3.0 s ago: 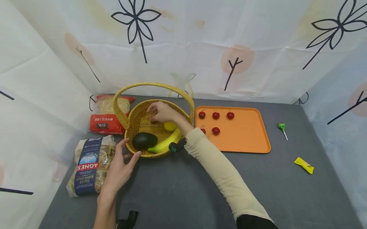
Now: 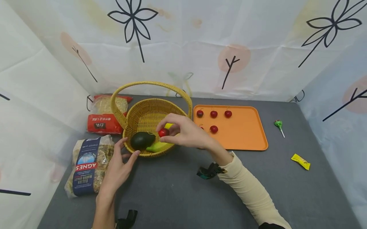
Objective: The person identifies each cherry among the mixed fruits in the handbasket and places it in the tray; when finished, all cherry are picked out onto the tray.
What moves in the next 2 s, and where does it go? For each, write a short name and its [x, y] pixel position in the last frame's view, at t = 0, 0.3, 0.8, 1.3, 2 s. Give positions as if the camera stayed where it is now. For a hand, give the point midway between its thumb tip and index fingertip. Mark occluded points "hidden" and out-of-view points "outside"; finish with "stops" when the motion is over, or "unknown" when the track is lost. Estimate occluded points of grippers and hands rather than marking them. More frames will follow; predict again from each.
red cherry: [163, 133] [201, 128] [227, 125] [229, 127] hidden
right hand: [158, 138] [195, 133] [226, 126] [226, 128] [213, 129]

